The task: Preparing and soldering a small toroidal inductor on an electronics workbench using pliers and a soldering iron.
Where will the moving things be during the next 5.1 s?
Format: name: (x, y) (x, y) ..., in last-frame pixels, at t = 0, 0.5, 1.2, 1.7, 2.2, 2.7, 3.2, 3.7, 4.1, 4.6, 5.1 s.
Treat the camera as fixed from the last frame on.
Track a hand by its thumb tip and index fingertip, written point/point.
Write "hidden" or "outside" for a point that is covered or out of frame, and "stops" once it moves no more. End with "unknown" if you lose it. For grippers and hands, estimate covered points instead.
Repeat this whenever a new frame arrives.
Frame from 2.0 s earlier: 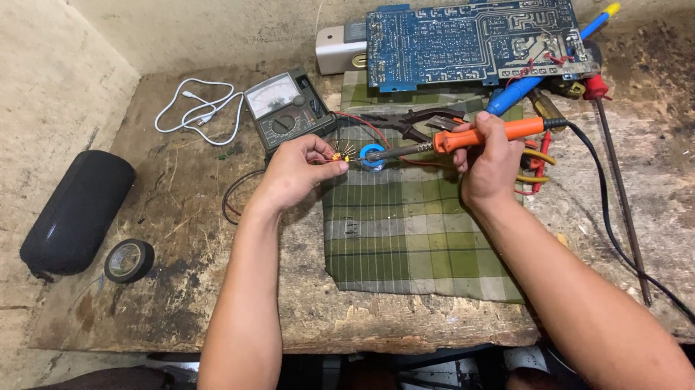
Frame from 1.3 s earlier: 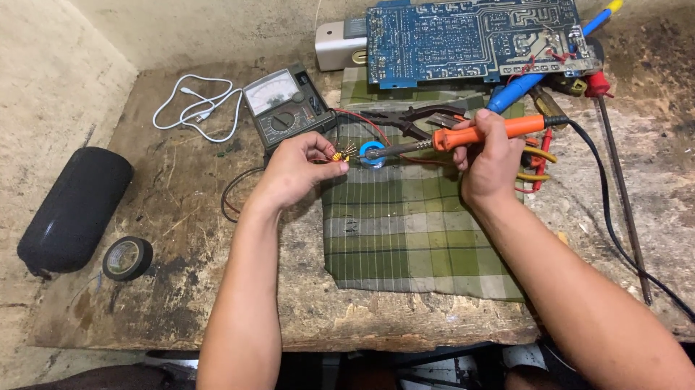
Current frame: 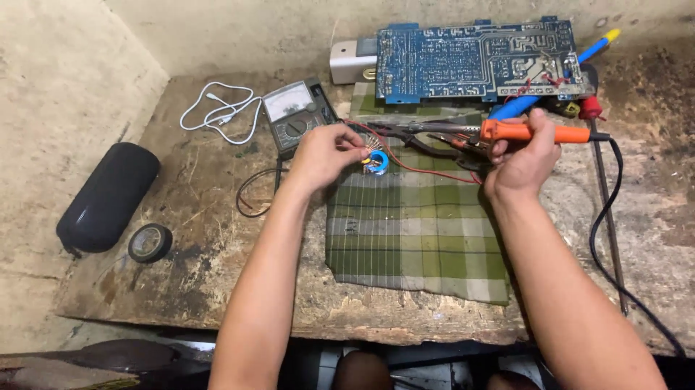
orange soldering iron: (516, 131) (524, 130) (480, 138) (463, 146) stops
short thin red wire: hidden hidden (351, 171) (363, 181) stops
left hand: (363, 157)/(364, 147) (341, 163)/(339, 163) (352, 182)/(347, 179) (362, 189)/(360, 189) stops
right hand: (540, 115)/(507, 123) (550, 114)/(531, 127) (499, 120)/(475, 129) (481, 125)/(458, 136) stops

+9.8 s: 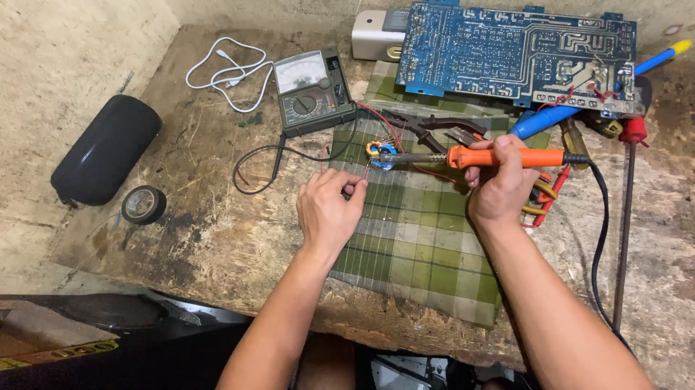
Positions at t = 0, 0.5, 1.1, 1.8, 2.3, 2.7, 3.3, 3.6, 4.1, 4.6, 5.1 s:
orange soldering iron: (479, 158) (478, 157) (477, 158) (477, 158) (478, 157) (479, 158) (508, 155) outside outside outside outside
small yellow toroidal inductor: (374, 148) (374, 148) (374, 148) (374, 148) (374, 148) (374, 148) (374, 148) (378, 150) (381, 154) (375, 139) (375, 101)
yellow-handled pliers: (535, 198) (535, 198) (535, 198) (535, 198) (535, 198) (535, 198) (535, 198) (535, 198) (535, 198) (535, 198) (504, 188)
short thin red wire: (366, 175) (365, 175) (365, 176) (366, 175) (366, 175) (366, 175) (364, 178) (360, 189) (362, 191) (390, 190) hidden
left hand: (364, 186)/(361, 186) (363, 186)/(361, 187) (363, 186)/(361, 186) (363, 186)/(361, 186) (363, 186)/(361, 186) (363, 185)/(361, 185) (360, 177)/(353, 177) (376, 143)/(368, 133) (384, 154)/(383, 148) (377, 137)/(375, 129) (367, 97)/(373, 88)
right hand: (506, 139)/(479, 144) (505, 140)/(477, 145) (504, 140)/(477, 145) (506, 139)/(478, 144) (507, 140)/(480, 144) (506, 139)/(478, 144) (531, 134)/(499, 137) outside/(644, 124) outside outside (495, 192)/(512, 182)

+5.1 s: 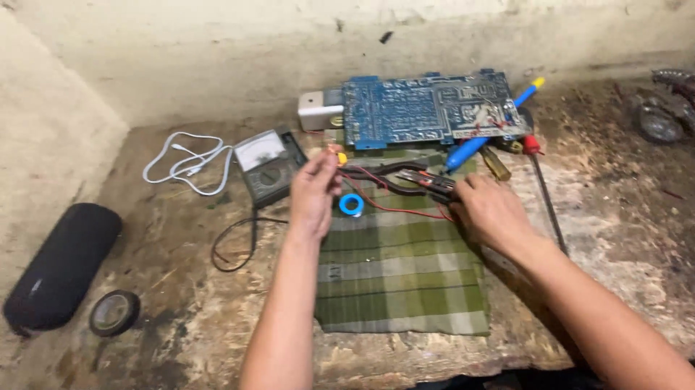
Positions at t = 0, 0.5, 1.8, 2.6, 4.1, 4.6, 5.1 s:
small yellow toroidal inductor: (338, 158) (328, 155) (325, 160) (323, 158) (341, 160) (347, 166) (350, 165)
yellow-handled pliers: (457, 202) (375, 169) (365, 211) (363, 212) (436, 202) stops
short thin red wire: hidden hidden hidden hidden (353, 189) (365, 180) (370, 181)
left hand: (333, 156)/(335, 148) (329, 160)/(323, 142) (325, 165)/(322, 144) (324, 164)/(321, 145) (337, 165)/(333, 149) (343, 166)/(339, 153) (346, 166)/(340, 155)
right hand: (451, 209)/(460, 198) (388, 151)/(383, 160) (366, 185)/(366, 206) (362, 183)/(367, 205) (365, 192)/(358, 178) (379, 169)/(372, 178) (385, 166)/(395, 145)

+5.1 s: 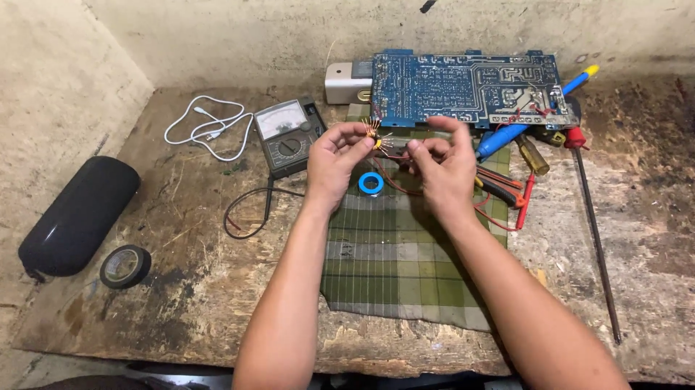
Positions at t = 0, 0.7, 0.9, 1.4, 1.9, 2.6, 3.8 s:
small yellow toroidal inductor: (375, 140) (382, 142) (382, 142) (355, 127) (356, 129) (358, 132) (361, 137)
orange and black utility knife: (495, 185) (495, 185) (495, 185) (495, 185) (495, 185) (517, 196) (429, 154)
short thin red wire: (395, 158) (387, 173) (388, 175) (386, 126) (392, 124) (393, 126) (406, 120)
left hand: (370, 139)/(365, 127) (380, 143)/(374, 129) (380, 143)/(375, 130) (357, 134)/(349, 115) (362, 136)/(354, 118) (363, 137)/(356, 121) (374, 139)/(367, 127)
right hand: (414, 142)/(427, 120) (398, 154)/(395, 153) (401, 151)/(399, 152) (469, 121)/(459, 122) (438, 167)/(444, 167) (435, 173)/(445, 168) (420, 167)/(420, 140)

